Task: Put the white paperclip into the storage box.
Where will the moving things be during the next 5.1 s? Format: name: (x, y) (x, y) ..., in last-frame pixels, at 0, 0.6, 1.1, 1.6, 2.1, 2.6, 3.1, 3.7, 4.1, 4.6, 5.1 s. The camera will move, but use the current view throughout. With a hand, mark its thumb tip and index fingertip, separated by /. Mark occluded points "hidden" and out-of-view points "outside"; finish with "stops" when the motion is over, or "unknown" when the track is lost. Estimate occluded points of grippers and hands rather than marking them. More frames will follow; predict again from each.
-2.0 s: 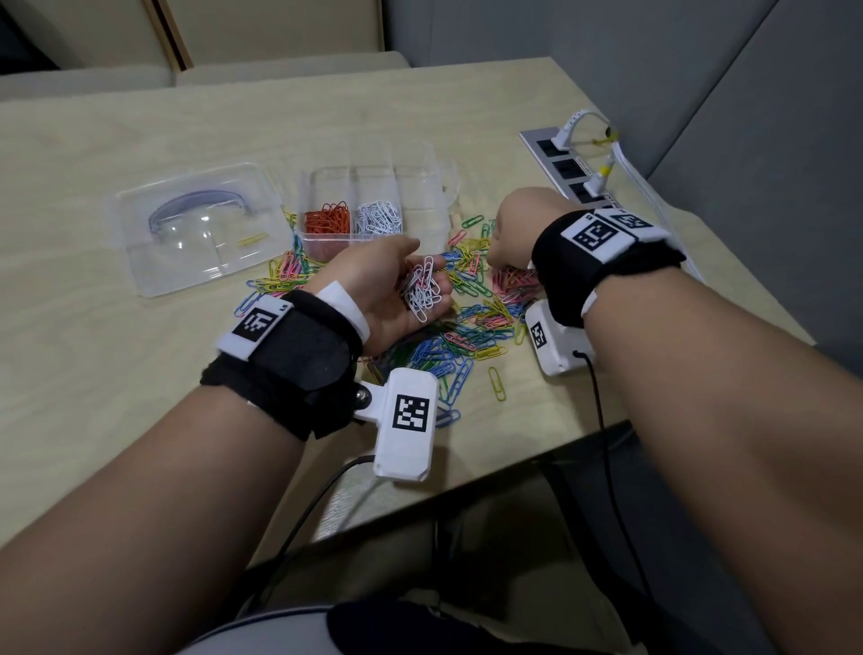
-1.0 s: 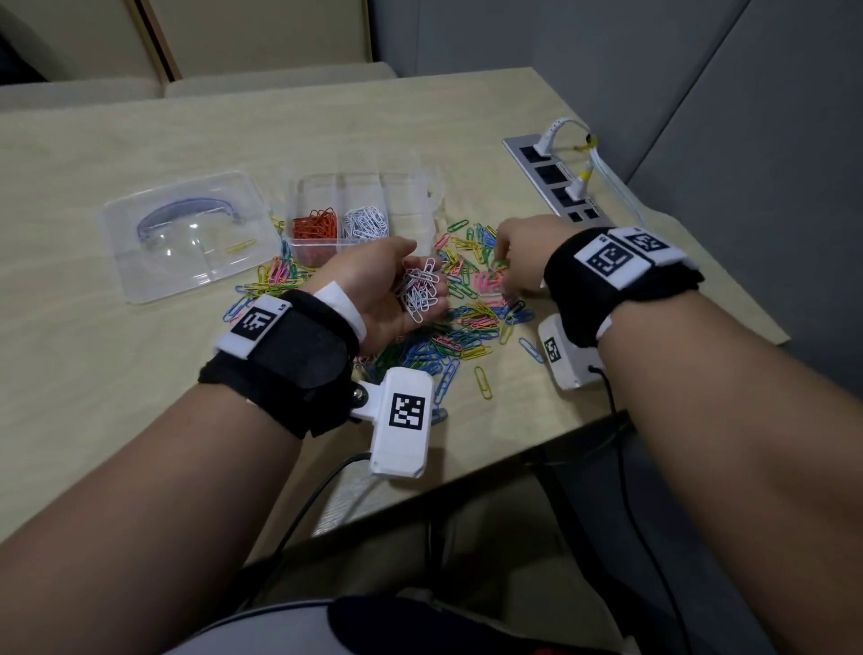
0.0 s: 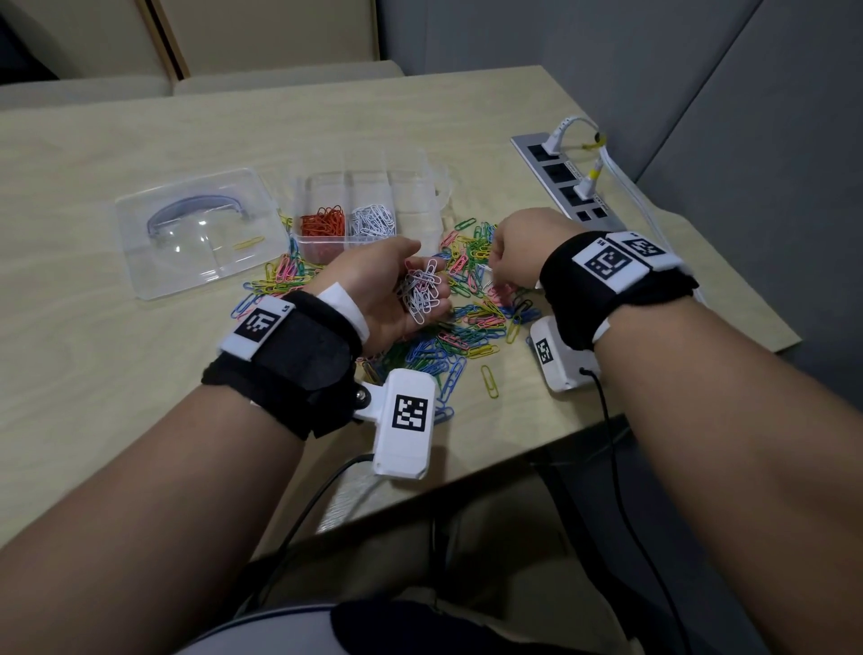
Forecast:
right hand: (497, 267)/(504, 269) (480, 247)/(494, 258) (496, 284)/(508, 282) (461, 250)/(458, 253) (552, 287)/(562, 284) (568, 298)/(574, 284) (492, 269)/(489, 231) (523, 236)/(521, 243) (501, 268)/(514, 270) (529, 270)/(514, 252) (537, 234)/(529, 238)

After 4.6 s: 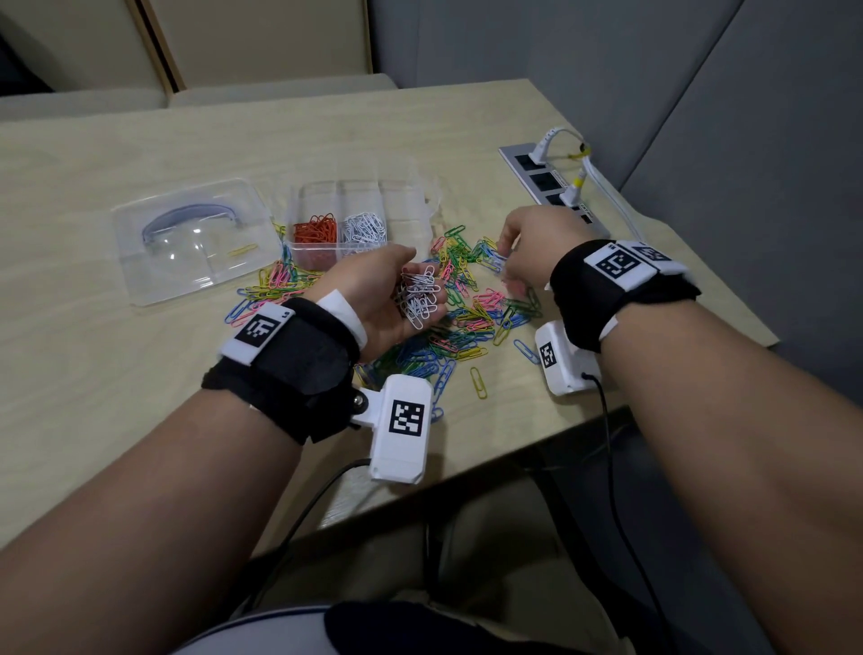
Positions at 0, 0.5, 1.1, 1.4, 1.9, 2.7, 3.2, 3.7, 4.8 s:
bunch of white paperclips: (421, 296) (427, 295) (427, 298) (427, 299) (420, 303) (414, 299) (415, 295) (404, 293) (389, 285)
white paperclip: hidden (510, 245) (475, 250) (442, 258) (447, 234) (457, 224) (454, 209) (439, 231) (428, 236)
blue paperclip: hidden hidden hidden hidden hidden hidden (437, 248) (430, 249) (413, 244)
left hand: (414, 251)/(437, 267) (421, 250)/(446, 269) (433, 261)/(445, 273) (439, 269)/(443, 274) (441, 267)/(439, 273) (435, 263)/(434, 269) (438, 247)/(446, 259) (420, 244)/(431, 263) (406, 245)/(413, 253)
right hand: (516, 275)/(502, 258) (524, 240)/(515, 244) (481, 247)/(477, 247) (455, 250)/(450, 250) (452, 224)/(452, 226) (468, 204)/(454, 204) (447, 223)/(439, 211) (446, 222)/(434, 214) (441, 211)/(420, 226)

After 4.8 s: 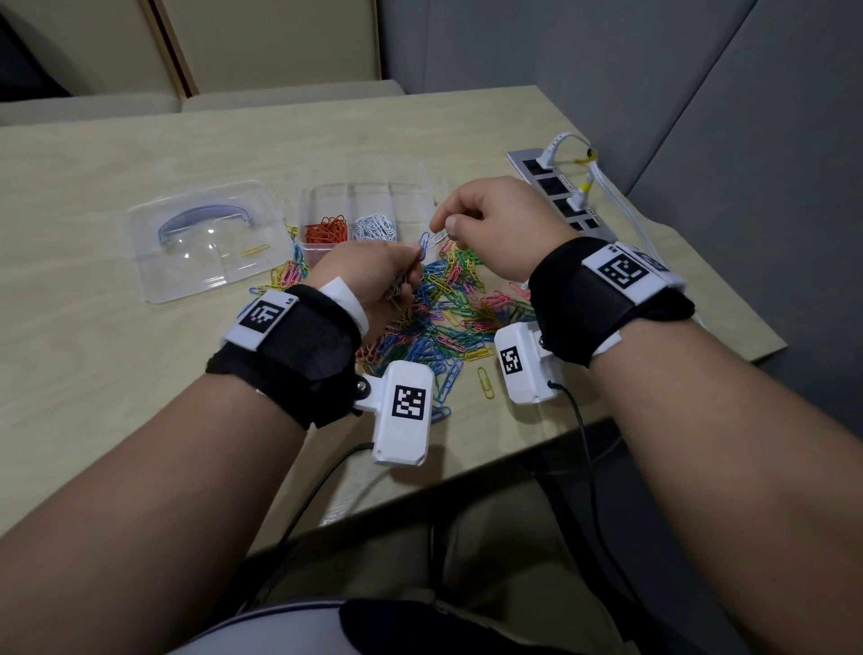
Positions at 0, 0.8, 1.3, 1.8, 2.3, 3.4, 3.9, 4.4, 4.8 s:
white paperclip: (438, 238) (447, 242) (453, 221) (451, 221) (459, 253) hidden hidden hidden hidden
blue paperclip: (423, 246) (441, 254) (450, 245) (440, 239) (420, 233) hidden hidden hidden hidden
left hand: (416, 247)/(423, 254) (419, 233)/(425, 250) (445, 250)/(441, 251) (441, 249)/(436, 253) (417, 239)/(406, 242) (396, 263)/(409, 268) (396, 250)/(409, 263) stops
right hand: (451, 213)/(430, 228) (455, 218)/(433, 235) (466, 203)/(445, 213) (463, 202)/(443, 210) (473, 230)/(451, 241) (521, 308)/(525, 298) (443, 263)/(448, 262) (464, 262)/(465, 268) (455, 270)/(455, 263)

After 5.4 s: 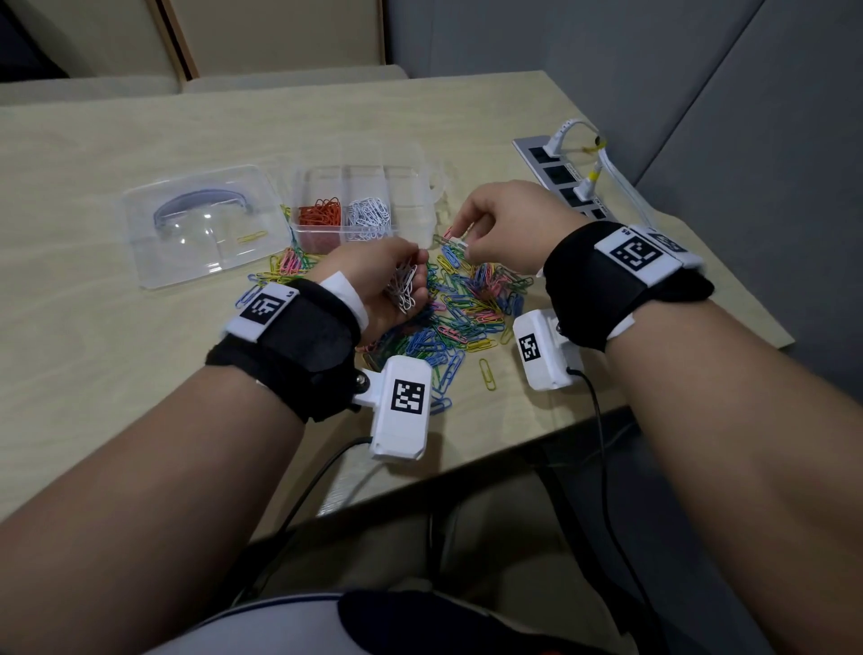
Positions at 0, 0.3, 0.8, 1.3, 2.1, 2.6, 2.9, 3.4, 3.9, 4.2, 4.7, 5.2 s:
bunch of white paperclips: (403, 286) (406, 287) (366, 249) (371, 249) (373, 257) (371, 245) (362, 240) (366, 242) (365, 253) (370, 248) (366, 246) (355, 222)
pink paperclip: hidden hidden hidden (365, 234) (370, 231) (374, 230) (364, 223) (361, 229) (360, 233) (360, 235) (362, 218) (364, 200)
left hand: (415, 247)/(431, 257) (413, 247)/(434, 259) (354, 203)/(383, 217) (312, 155)/(414, 209) (315, 162)/(416, 219) (303, 162)/(401, 212) (302, 158)/(403, 206) (308, 168)/(398, 209) (315, 163)/(404, 199) (315, 166)/(405, 207) (312, 167)/(397, 215) (305, 166)/(379, 189)
right hand: (471, 250)/(451, 236) (460, 231)/(446, 222) (421, 199)/(400, 208) (352, 203)/(352, 206) (356, 217)/(365, 220) (377, 206)/(370, 212) (369, 218)/(359, 214) (362, 203)/(357, 209) (349, 221)/(348, 219) (359, 208)/(354, 210) (363, 227)/(364, 234) (362, 181)/(379, 193)

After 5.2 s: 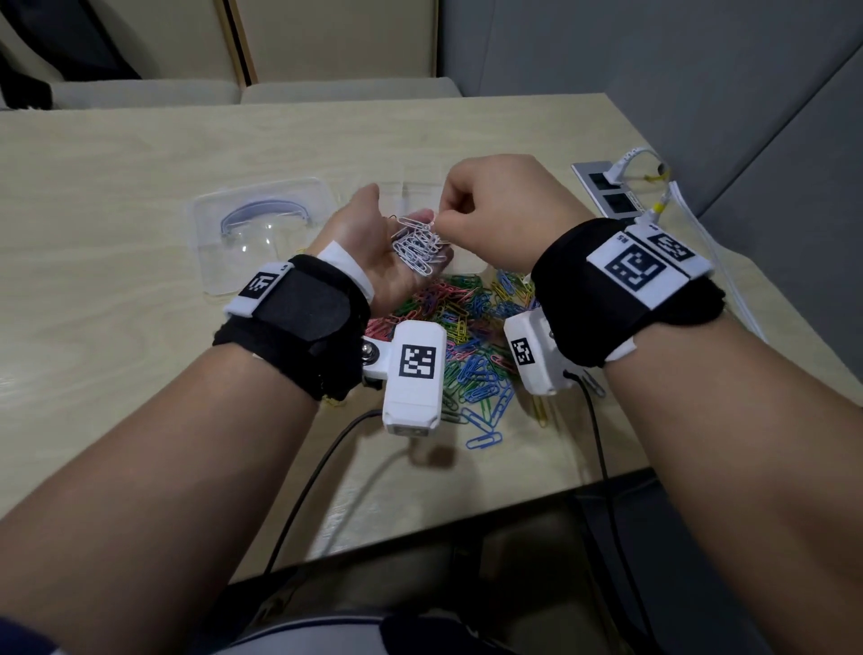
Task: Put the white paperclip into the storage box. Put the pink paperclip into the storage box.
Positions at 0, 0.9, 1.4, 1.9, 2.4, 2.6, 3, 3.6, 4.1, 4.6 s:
bunch of white paperclips: (417, 244) (427, 209) hidden hidden hidden hidden hidden hidden hidden hidden
clear storage box: (411, 205) (411, 205) (411, 205) (411, 205) (411, 205) (411, 205) (411, 205) (418, 215) (427, 195) (423, 201)
pink paperclip: (431, 226) (464, 249) (442, 190) (432, 185) (456, 225) (490, 255) hidden hidden hidden hidden
left hand: (373, 186)/(444, 213) (389, 128)/(445, 170) (418, 186)/(427, 143) (438, 220)/(438, 204) (428, 210)/(438, 192) (410, 202)/(432, 188) (387, 231)/(405, 225) (375, 239)/(380, 218) (378, 238)/(376, 224) (372, 241)/(366, 220)
right hand: (432, 207)/(447, 219) (468, 234)/(476, 247) (450, 185)/(444, 197) (439, 183)/(432, 187) (474, 212)/(459, 219) (497, 234)/(483, 244) (525, 281)/(516, 292) (419, 227)/(398, 238) (399, 234)/(421, 225) (417, 206)/(434, 207)

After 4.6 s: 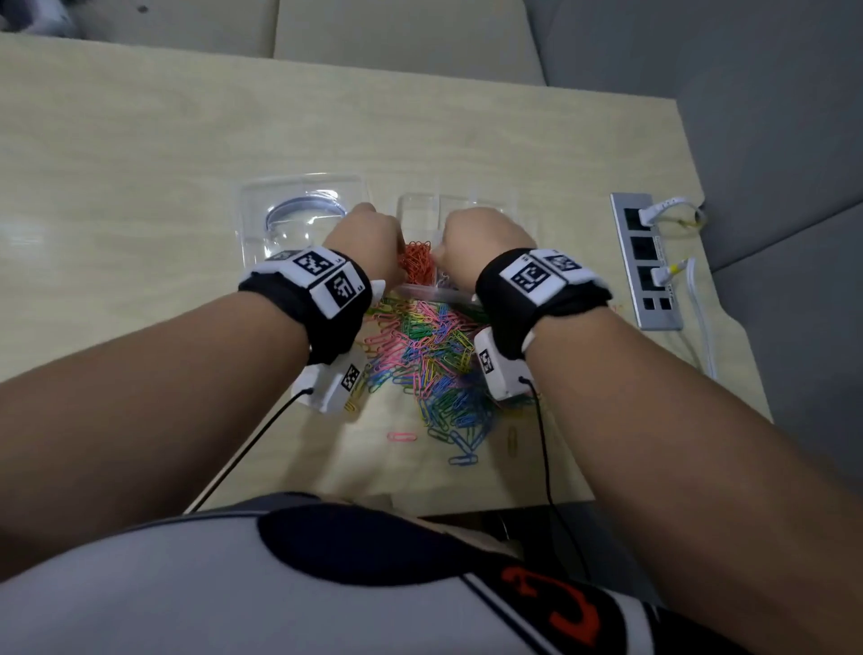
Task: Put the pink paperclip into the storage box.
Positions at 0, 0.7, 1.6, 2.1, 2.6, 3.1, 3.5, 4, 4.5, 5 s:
white paperclip: hidden hidden hidden hidden hidden hidden hidden (442, 341) (456, 317) hidden
left hand: (402, 269)/(400, 242) (400, 320)/(428, 279) (399, 285)/(408, 278) (454, 422)/(506, 349) (438, 320)/(446, 312) (398, 317)/(408, 307) (428, 370)/(437, 347) (436, 339)/(435, 325) (447, 308)/(439, 309) (450, 270)/(442, 263)
right hand: (449, 248)/(463, 262) (487, 333)/(464, 300) (516, 309)/(505, 298) (548, 413)/(609, 373) (546, 346)/(569, 321) (529, 330)/(521, 313) (469, 340)/(470, 335) (476, 322)/(473, 327) (469, 313)/(468, 314) (458, 349)/(460, 343)

